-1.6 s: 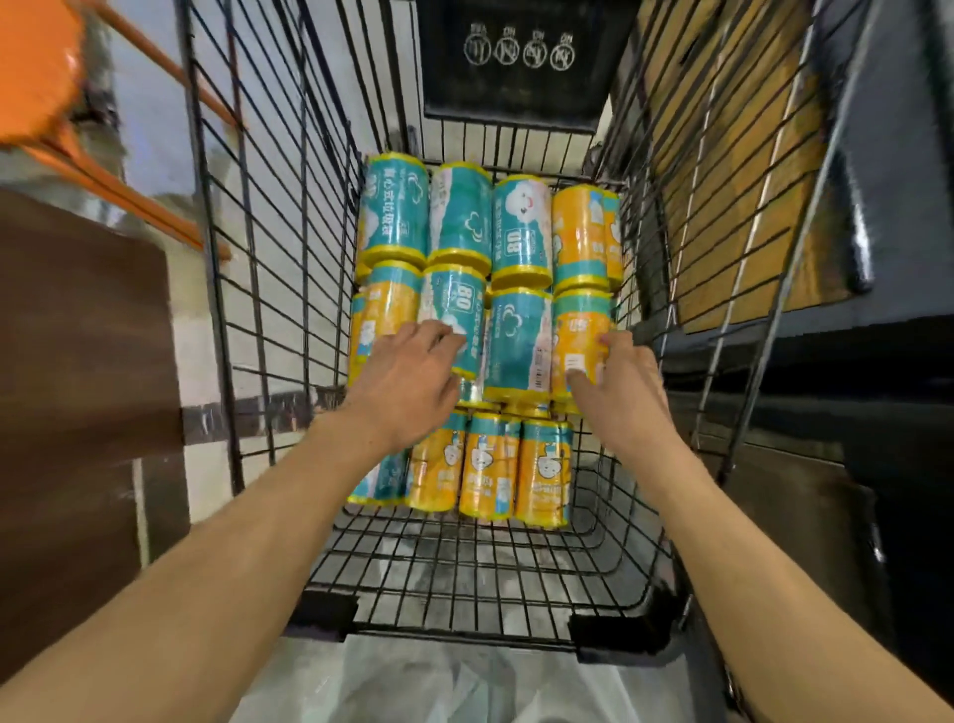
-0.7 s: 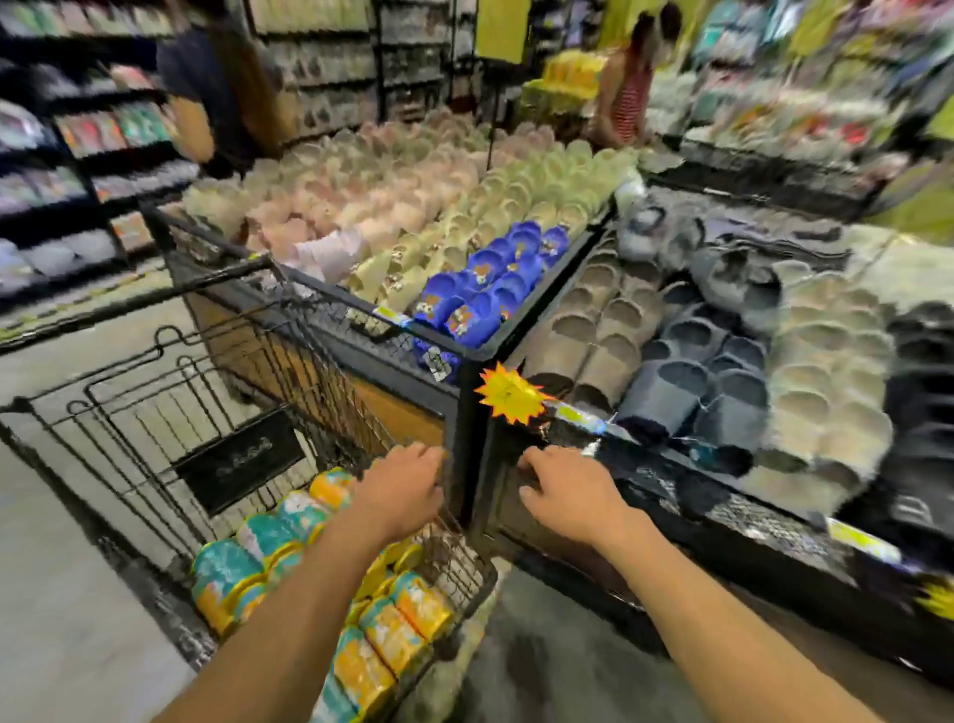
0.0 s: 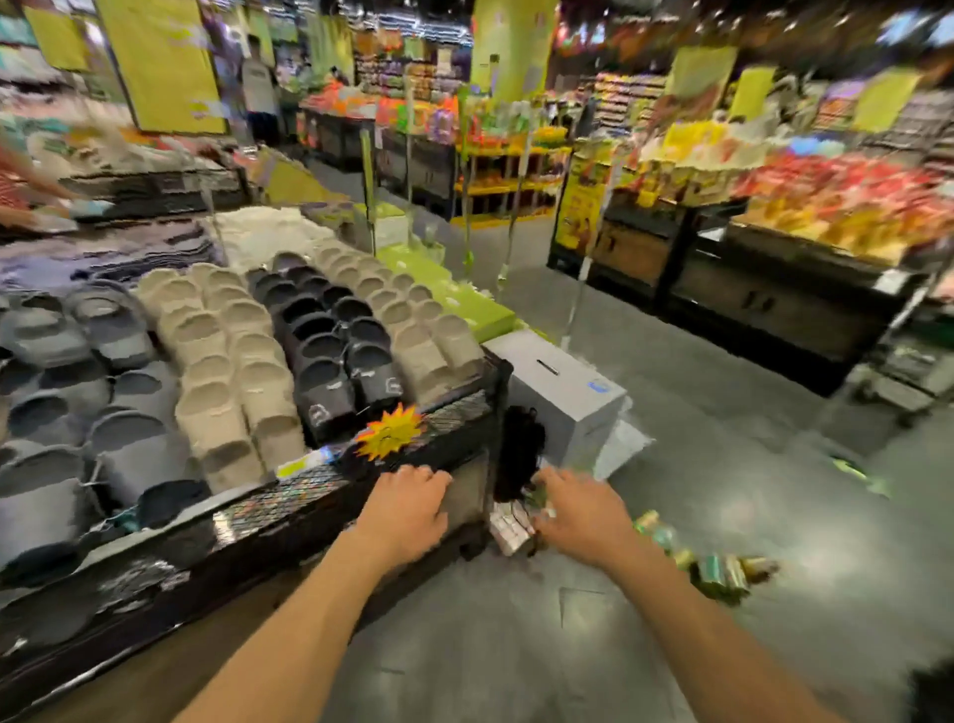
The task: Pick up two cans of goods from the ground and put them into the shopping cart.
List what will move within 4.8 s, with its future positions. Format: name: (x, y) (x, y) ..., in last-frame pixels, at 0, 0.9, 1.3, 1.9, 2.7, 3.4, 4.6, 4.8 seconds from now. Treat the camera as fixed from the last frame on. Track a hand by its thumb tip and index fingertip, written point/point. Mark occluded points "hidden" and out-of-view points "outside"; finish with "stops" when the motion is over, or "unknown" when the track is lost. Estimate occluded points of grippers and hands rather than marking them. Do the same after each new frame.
orange can with teal band: hidden (648, 525) (648, 525) (648, 525) (648, 525) (648, 525) (649, 497) (650, 497)
teal and white can: hidden (664, 540) (664, 540) (664, 540) (664, 540) (664, 540) (666, 529) (676, 517)
left hand: (446, 510)/(446, 476) (660, 424)/(670, 414) (716, 417)/(720, 412) (719, 386)/(717, 381) (667, 499)/(668, 494) (656, 519)/(657, 507) (658, 505)/(648, 490) (658, 502)/(650, 489)
right hand: (533, 510)/(536, 482) (761, 463)/(772, 455) (786, 449)/(795, 449) (772, 409)/(779, 410) (688, 507)/(697, 508) (672, 526)/(682, 526) (656, 518)/(678, 518) (672, 508)/(680, 513)

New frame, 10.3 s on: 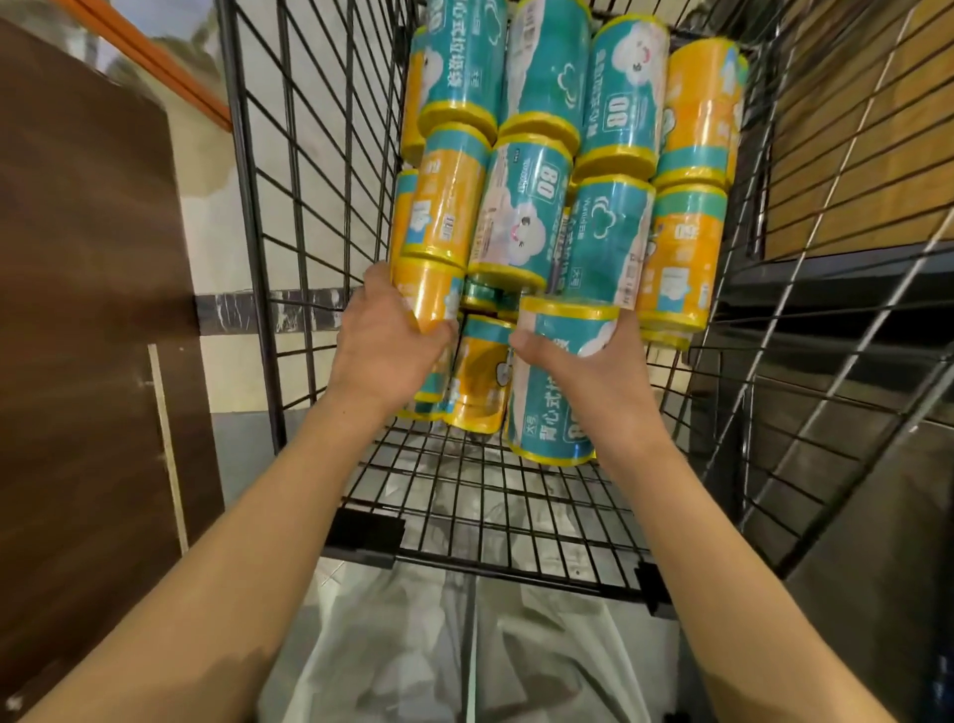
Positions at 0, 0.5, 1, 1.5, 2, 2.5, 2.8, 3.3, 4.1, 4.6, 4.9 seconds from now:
orange can with teal band: (423, 328) (425, 332) (391, 325) hidden hidden hidden hidden hidden hidden hidden hidden
teal and white can: (559, 380) (493, 359) (477, 357) (477, 357) hidden hidden hidden hidden hidden hidden hidden
left hand: (454, 323)/(404, 276) (426, 323)/(419, 257) (406, 415)/(415, 335) (319, 600)/(400, 416) outside outside outside outside outside outside outside
right hand: (511, 339)/(574, 296) (498, 328)/(542, 314) (534, 429)/(547, 370) (644, 709)/(716, 549) outside outside outside outside outside outside outside

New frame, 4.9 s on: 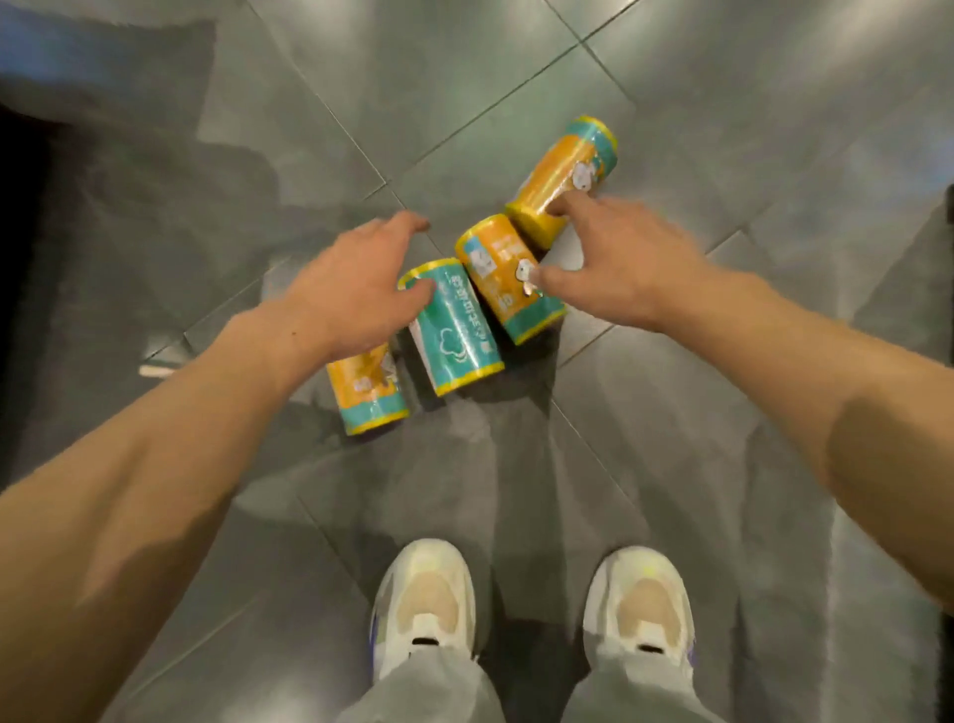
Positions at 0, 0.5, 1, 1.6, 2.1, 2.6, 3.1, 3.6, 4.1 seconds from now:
orange can with teal band: (510, 279) (510, 279) (510, 279) (515, 287) (542, 290) (511, 187) hidden hidden hidden
orange can with teal band: (562, 180) (562, 180) (546, 196) (610, 228) (683, 232) (672, 212) hidden hidden hidden
left hand: (425, 283)/(416, 224) (463, 249)/(446, 197) (464, 251)/(451, 203) (479, 279)/(509, 225) (518, 315)/(549, 263) (565, 169)/(524, 144) unknown
right hand: (529, 269)/(551, 207) (560, 234)/(547, 173) (560, 225)/(526, 168) (563, 226)/(604, 198) (637, 200)/(666, 196) (637, 168)/(654, 167) unknown

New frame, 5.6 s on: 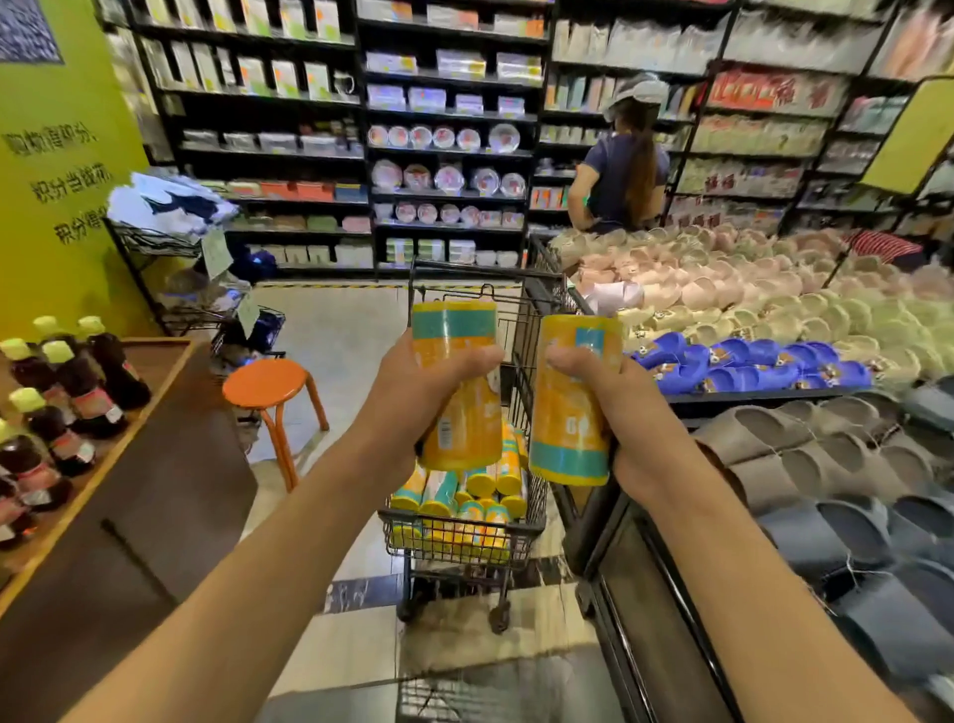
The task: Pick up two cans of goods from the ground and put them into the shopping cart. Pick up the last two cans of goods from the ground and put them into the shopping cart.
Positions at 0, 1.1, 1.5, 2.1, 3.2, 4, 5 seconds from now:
orange can with teal band: (458, 386) (481, 353) (468, 422) (465, 484) (468, 517) (465, 512) (461, 450)
orange can with teal band: (575, 400) (531, 358) (519, 416) (515, 475) (515, 480) (502, 502) (489, 452)
left hand: (498, 352)/(477, 333) (498, 346)/(487, 340) (485, 404)/(474, 402) (482, 465)/(472, 461) (478, 497)/(462, 484) (455, 504)/(457, 492) (505, 412)/(519, 409)
right hand: (551, 353)/(546, 345) (517, 343)/(517, 344) (500, 394)/(504, 402) (499, 457)/(505, 458) (498, 461)/(508, 464) (491, 492)/(499, 488) (534, 429)/(546, 426)

